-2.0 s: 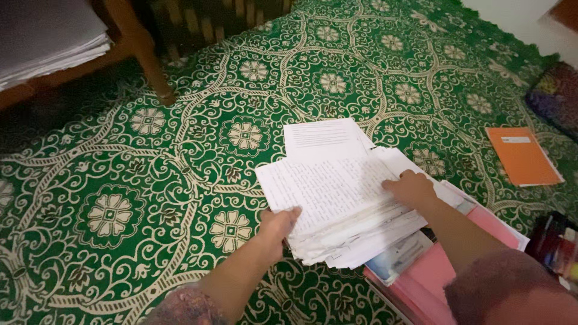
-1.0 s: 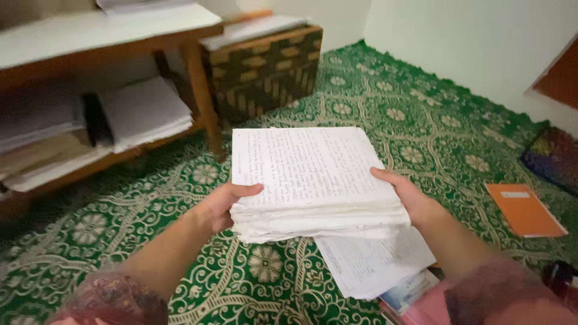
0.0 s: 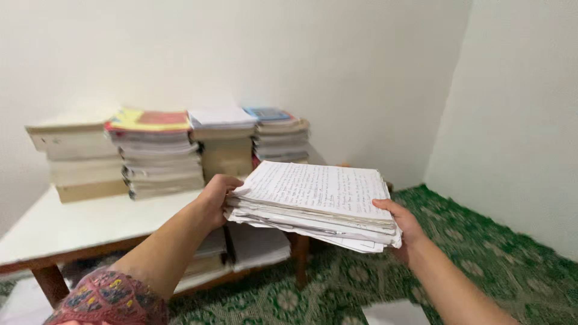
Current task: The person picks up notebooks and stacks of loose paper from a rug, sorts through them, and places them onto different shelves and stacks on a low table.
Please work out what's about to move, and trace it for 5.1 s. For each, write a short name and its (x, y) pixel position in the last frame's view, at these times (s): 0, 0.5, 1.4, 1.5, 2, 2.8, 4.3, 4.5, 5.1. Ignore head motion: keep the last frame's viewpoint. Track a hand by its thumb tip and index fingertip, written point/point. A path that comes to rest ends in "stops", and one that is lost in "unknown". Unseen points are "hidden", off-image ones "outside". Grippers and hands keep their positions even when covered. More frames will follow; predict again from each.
thick stack of handwritten papers: (313, 199) (271, 100) (234, 114) (231, 116) (223, 117) (220, 116) (228, 118) stops
left hand: (240, 182)/(247, 191) (192, 112)/(203, 118) (188, 161)/(181, 139) (188, 163)/(181, 139) (189, 166)/(179, 142) (191, 167)/(180, 144) (293, 158)/(295, 124) (345, 178)/(349, 145) outside/(497, 300)
right hand: (376, 201)/(357, 202) (315, 112)/(308, 115) (252, 130)/(257, 133) (241, 133)/(247, 137) (229, 144)/(231, 164) (216, 159)/(220, 133) (332, 157)/(347, 131) (396, 177)/(412, 150) outside

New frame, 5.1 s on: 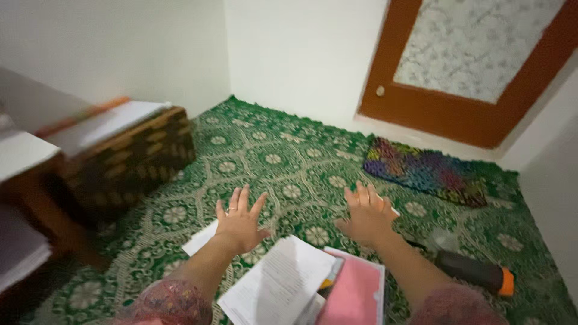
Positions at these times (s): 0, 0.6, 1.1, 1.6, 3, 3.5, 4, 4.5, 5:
thin stack of handwritten papers: (278, 284) (278, 284) (274, 287) (278, 284) (262, 249) (219, 245) (103, 200) (72, 248) (36, 244)
left hand: (269, 232)/(263, 193) (272, 293)/(245, 273) (253, 317)/(240, 323) (262, 315)/(259, 317) (215, 274)/(210, 253) (145, 265)/(146, 243) outside outside outside
right hand: (338, 226)/(349, 188) (328, 272)/(335, 248) (308, 280)/(331, 253) (310, 282)/(330, 255) (319, 231)/(302, 243) (278, 232)/(270, 220) (186, 209)/(185, 190) (135, 244)/(140, 232) (79, 255)/(85, 248)

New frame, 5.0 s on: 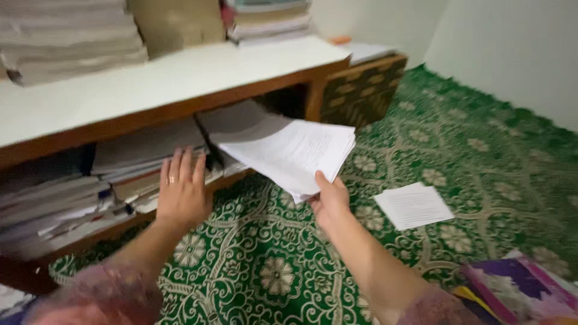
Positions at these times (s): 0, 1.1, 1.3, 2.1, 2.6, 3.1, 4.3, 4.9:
thin stack of handwritten papers: (289, 152) (229, 146) (225, 146) (217, 145) (228, 142) (221, 143) (311, 162) (311, 162)
left hand: (208, 192)/(200, 153) (205, 179)/(193, 151) (205, 180)/(193, 151) (205, 182)/(191, 150) (205, 184)/(191, 152) (205, 183)/(192, 151) (445, 236)/(448, 190) (556, 311)/(512, 277)
right hand: (318, 175)/(319, 171) (248, 169)/(247, 171) (239, 173)/(242, 179) (237, 174)/(225, 166) (249, 173)/(250, 174) (250, 179)/(235, 162) outside outside

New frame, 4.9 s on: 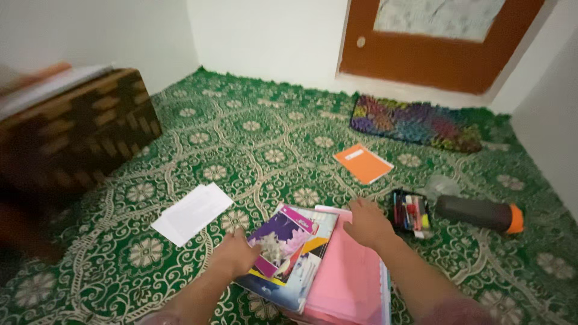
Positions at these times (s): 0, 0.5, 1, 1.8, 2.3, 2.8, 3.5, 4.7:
bunch of colorful notebooks: (284, 253) (277, 253) (275, 263) (292, 252) (279, 219) (184, 189) outside outside
left hand: (259, 246)/(238, 234) (261, 245)/(246, 231) (262, 248)/(245, 254) (267, 250)/(270, 241) (251, 221)/(244, 193) (140, 200)/(129, 170) outside outside
right hand: (347, 225)/(353, 204) (306, 240)/(317, 228) (311, 245)/(311, 243) (323, 245)/(319, 237) (320, 223)/(314, 205) (253, 204)/(245, 181) (18, 214)/(20, 194) outside

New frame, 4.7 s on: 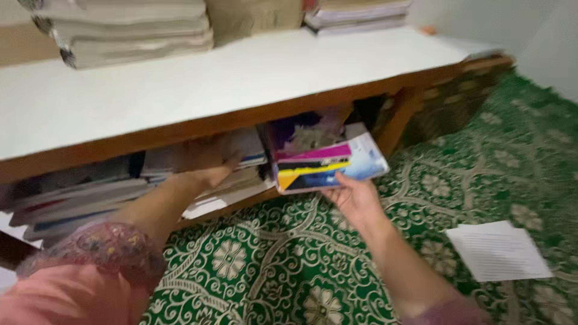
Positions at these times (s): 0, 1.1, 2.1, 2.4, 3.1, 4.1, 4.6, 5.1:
bunch of colorful notebooks: (323, 153) (297, 131) stops
small printed white sheets: (497, 251) (497, 251) (497, 251) (497, 251) (505, 261) (505, 256) (507, 256) (513, 252)
left hand: (245, 153)/(233, 130) (249, 143)/(227, 121) (405, 232)/(384, 218) (460, 253)/(435, 252) (470, 272)/(442, 264) (469, 251)/(460, 248) (443, 255)/(433, 253) (428, 255)/(420, 261)
right hand: (337, 173)/(335, 162) (288, 155)/(334, 150) (516, 289)/(540, 272) (515, 284)/(540, 266) (488, 317)/(512, 279) (495, 294)/(514, 269) (462, 299)/(474, 270) (491, 279)/(487, 277)

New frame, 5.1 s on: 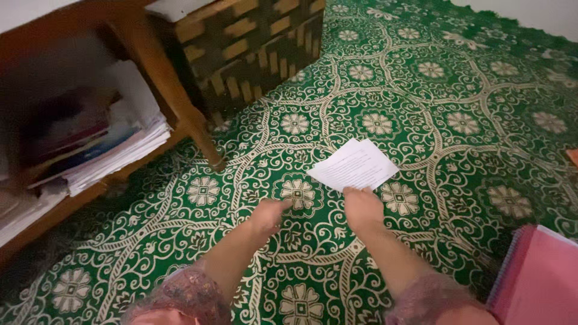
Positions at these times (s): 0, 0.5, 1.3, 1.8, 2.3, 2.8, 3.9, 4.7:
small printed white sheets: (354, 167) (279, 163) outside outside outside outside hidden hidden
stack of pink plastic folders: (540, 278) (540, 278) (540, 278) (540, 278) (540, 278) (540, 278) (540, 278) outside
left hand: (289, 202)/(289, 210) (233, 164)/(239, 173) outside outside outside outside (534, 308)/(485, 271) outside/(501, 293)
right hand: (350, 200)/(349, 199) (284, 181)/(273, 172) (49, 205)/(23, 176) (100, 217)/(84, 208) (120, 221)/(105, 211) (241, 197)/(236, 168) outside outside

